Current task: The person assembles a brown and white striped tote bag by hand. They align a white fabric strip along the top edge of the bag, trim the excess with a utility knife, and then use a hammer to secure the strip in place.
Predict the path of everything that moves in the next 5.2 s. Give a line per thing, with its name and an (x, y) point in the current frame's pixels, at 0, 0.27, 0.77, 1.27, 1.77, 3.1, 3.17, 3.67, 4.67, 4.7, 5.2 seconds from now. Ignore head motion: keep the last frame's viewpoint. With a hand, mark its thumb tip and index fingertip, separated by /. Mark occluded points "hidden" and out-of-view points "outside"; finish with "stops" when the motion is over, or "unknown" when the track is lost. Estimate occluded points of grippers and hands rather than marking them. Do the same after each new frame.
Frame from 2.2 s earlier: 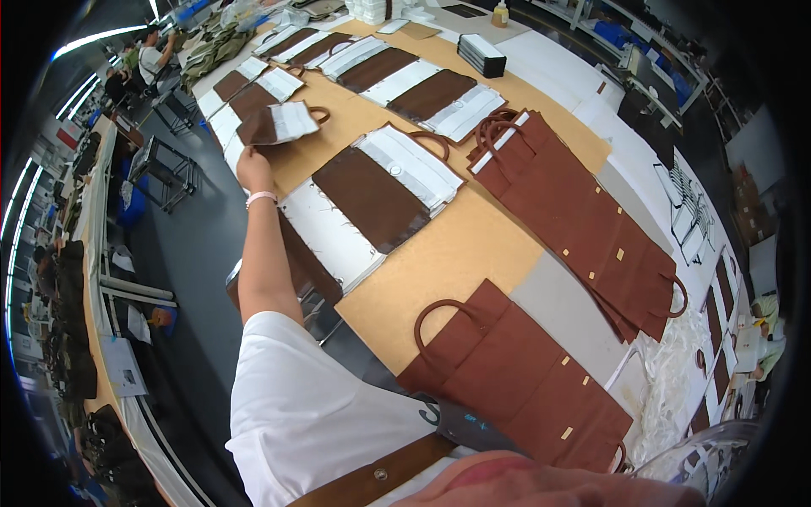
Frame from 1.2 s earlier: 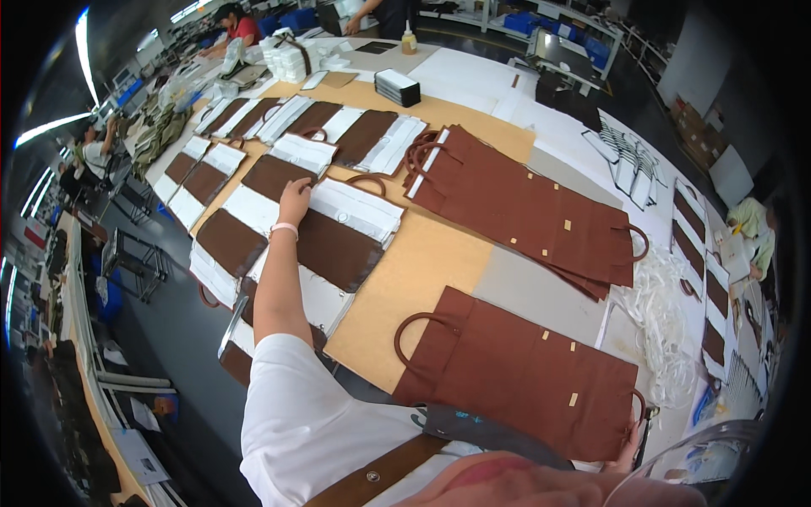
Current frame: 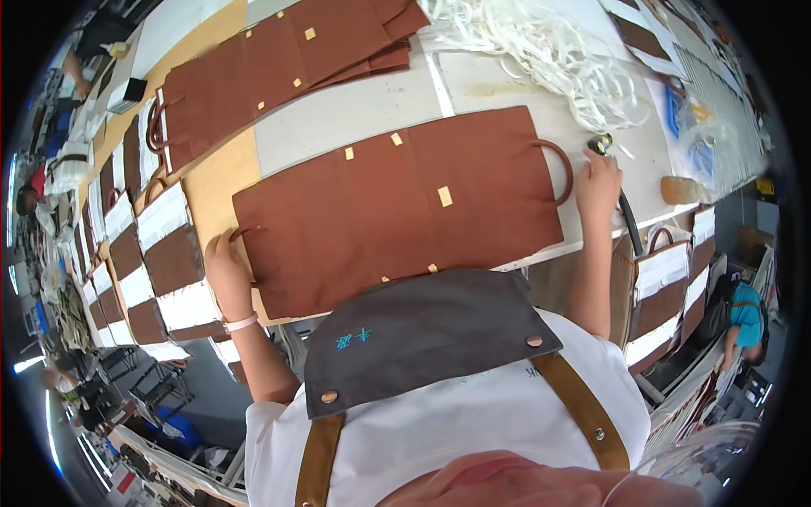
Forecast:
brown and white tote bag panel: (403, 209) (400, 214) (404, 212) (403, 206) (402, 208) (380, 208) (386, 206) (393, 202) stops
white fabric strip: hidden hidden hidden hidden hidden (703, 125) (702, 147) (462, 213) (423, 230) (439, 230) (362, 221)
black-handled hammer: (620, 193) (605, 173) stops
left hand: (227, 242)/(223, 231) (330, 201)/(312, 166) (263, 210)/(235, 196) (228, 241)/(224, 236) (215, 267)/(207, 249) (241, 243)/(235, 221) (244, 242)/(238, 221) (413, 243)/(428, 185) (355, 258)/(370, 245) (355, 258)/(371, 245) (280, 239)/(281, 237)
right hand: (579, 158)/(576, 144) (463, 143)/(462, 110) (500, 136)/(520, 107) (566, 147)/(567, 142) (581, 155)/(577, 136) (696, 107)/(682, 99) (722, 120)/(703, 106) (453, 245)/(458, 236) (603, 25)/(607, 7) (593, 22)/outside (466, 212)/(472, 214)

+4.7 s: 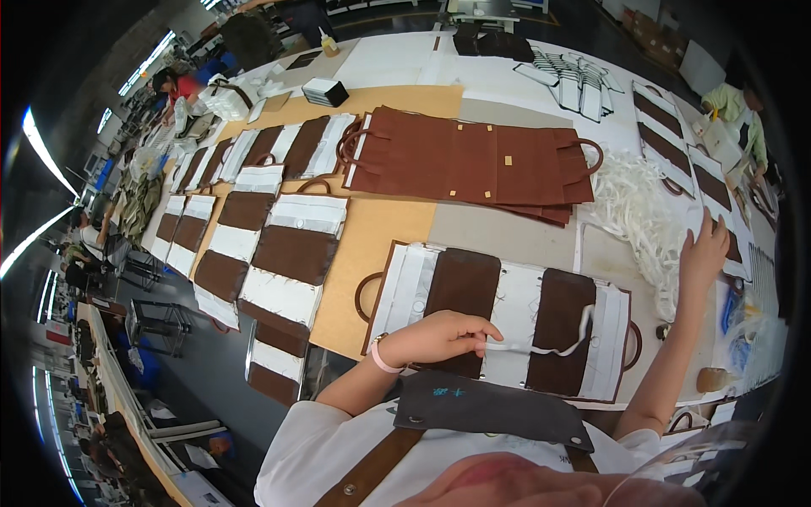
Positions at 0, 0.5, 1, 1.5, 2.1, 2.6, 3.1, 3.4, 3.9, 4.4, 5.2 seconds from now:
white fabric strip: (547, 351) (496, 321) (515, 305) (501, 287) (495, 264) (495, 268) (500, 269) (503, 268) (511, 272) (516, 268) (519, 267)
left hand: (480, 345)/(494, 341) (431, 299)/(431, 298) (423, 273)/(421, 272) (419, 262)/(424, 256) (425, 267)/(430, 247) (433, 278)/(430, 245) (431, 275)/(428, 242) (430, 275)/(433, 244) (447, 285)/(437, 246) (448, 283)/(444, 247) (468, 292)/(452, 247)
right hand: (694, 232)/(702, 213) (564, 348)/(566, 352) (624, 337)/(629, 338) (456, 273)/(455, 268) (453, 246)/(458, 252) (453, 247)/(458, 254) (473, 263)/(458, 252) (473, 263)/(457, 250) (479, 264)/(465, 254) (499, 270)/(484, 258) (511, 271)/(497, 261)

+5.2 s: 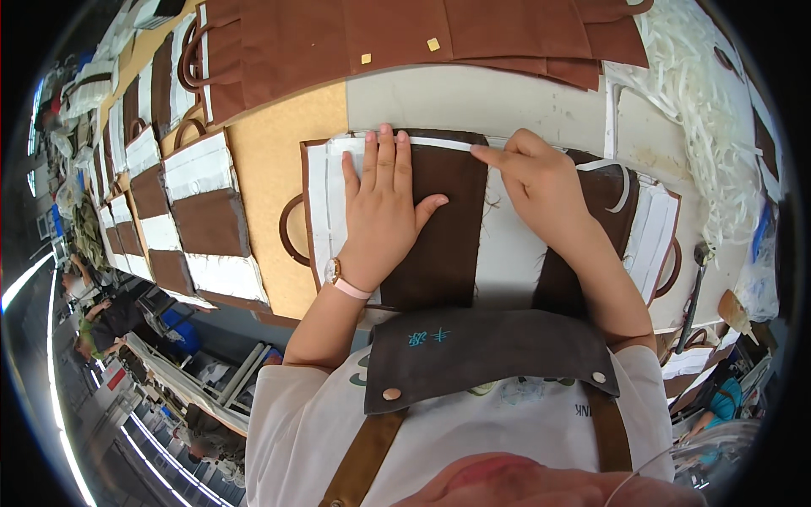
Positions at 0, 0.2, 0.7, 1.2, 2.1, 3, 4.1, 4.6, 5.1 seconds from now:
white fabric strip: (517, 155) (517, 149) (501, 146) (516, 152) (516, 152) (513, 188) (490, 173) (511, 150) (514, 150)
right hand: (505, 165)/(479, 152) (505, 157)/(483, 145) (511, 160)/(485, 142) (554, 182)/(533, 161) (553, 171)/(535, 158) (519, 212)/(519, 199) (538, 194)/(537, 188) (548, 154)/(566, 164) (544, 150)/(562, 158)

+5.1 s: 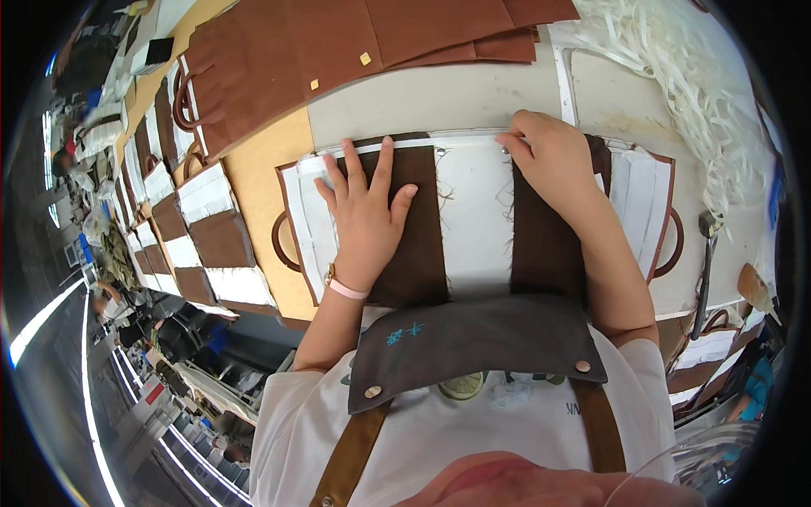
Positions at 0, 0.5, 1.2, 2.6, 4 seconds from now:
white fabric strip: (471, 141) (471, 141) (487, 142) (495, 140) (496, 134)
left hand: (414, 186)/(382, 143) (455, 195)/(418, 141) (497, 194)/(471, 132) unknown
right hand: (502, 135)/(523, 140) (502, 141)/(520, 144) (524, 152)/(546, 157) (562, 148)/(578, 156) (572, 142)/(588, 144)

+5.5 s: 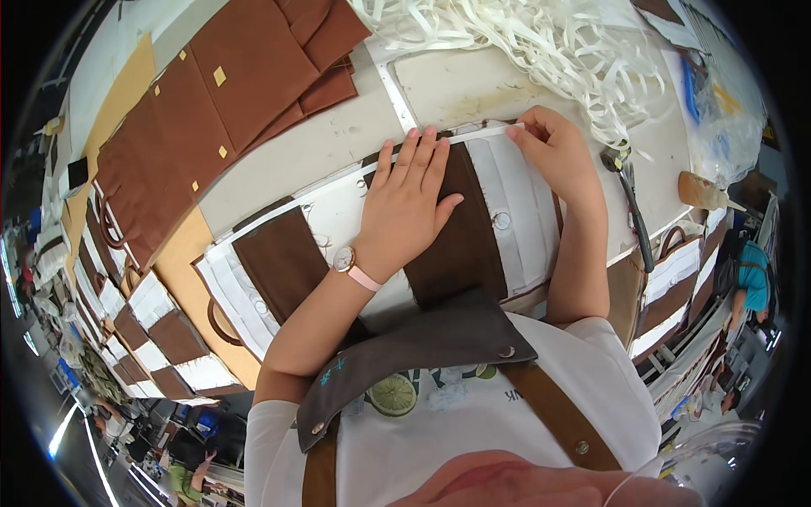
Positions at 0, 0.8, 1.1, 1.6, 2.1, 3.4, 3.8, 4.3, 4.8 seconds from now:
brown and white tote bag panel: (367, 251) (368, 245) (370, 251) (373, 231) (376, 231) (394, 346) (370, 322) stops
white fabric strip: (355, 175) (361, 173) (357, 180) (322, 191) (322, 191) (322, 191) (329, 239) (329, 243) (329, 249)
black-handled hammer: (634, 203) (634, 203) (634, 203) (634, 203) (634, 203) (634, 202) (615, 219) stops
red-handled thread snips: (630, 175) (630, 175) (630, 175) (630, 175) (630, 175) (630, 175) (623, 182) (641, 194) (558, 299)
left hand: (454, 196)/(444, 141) (449, 194)/(446, 142) (451, 188)/(450, 139) (322, 223)/(289, 195) (225, 294)/(206, 279) (436, 245)/(459, 216) (472, 185)/(481, 171) (479, 190)/(491, 176) (482, 189)/(488, 178)
right hand: (509, 135)/(522, 136) (515, 130)/(523, 129) (522, 131)/(524, 123) (508, 125)/(510, 102) (511, 117)/(510, 97) (634, 222)/(649, 207) (620, 210)/(627, 195) (640, 204)/(647, 189) (565, 296)/(556, 284)

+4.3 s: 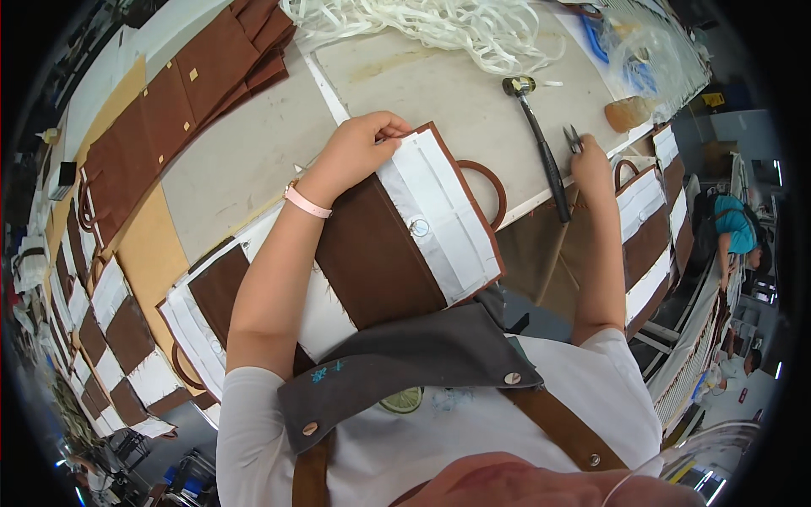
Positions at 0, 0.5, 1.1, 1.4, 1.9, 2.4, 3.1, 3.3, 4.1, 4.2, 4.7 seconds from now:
red-handled thread snips: (575, 143) (498, 220) (447, 147) (429, 126) (428, 131) (457, 140) (437, 153) (437, 148) (441, 145) (442, 145) (450, 146)
right hand: (577, 151)/(579, 137) (503, 208)/(493, 208) (434, 154)/(452, 153) (418, 136)/(423, 126) (423, 144)/(425, 135) (440, 148)/(458, 145) (430, 161)/(442, 142) (428, 157)/(440, 139) (431, 154)/(440, 136) (431, 152)/(442, 135) (437, 155)/(449, 137)

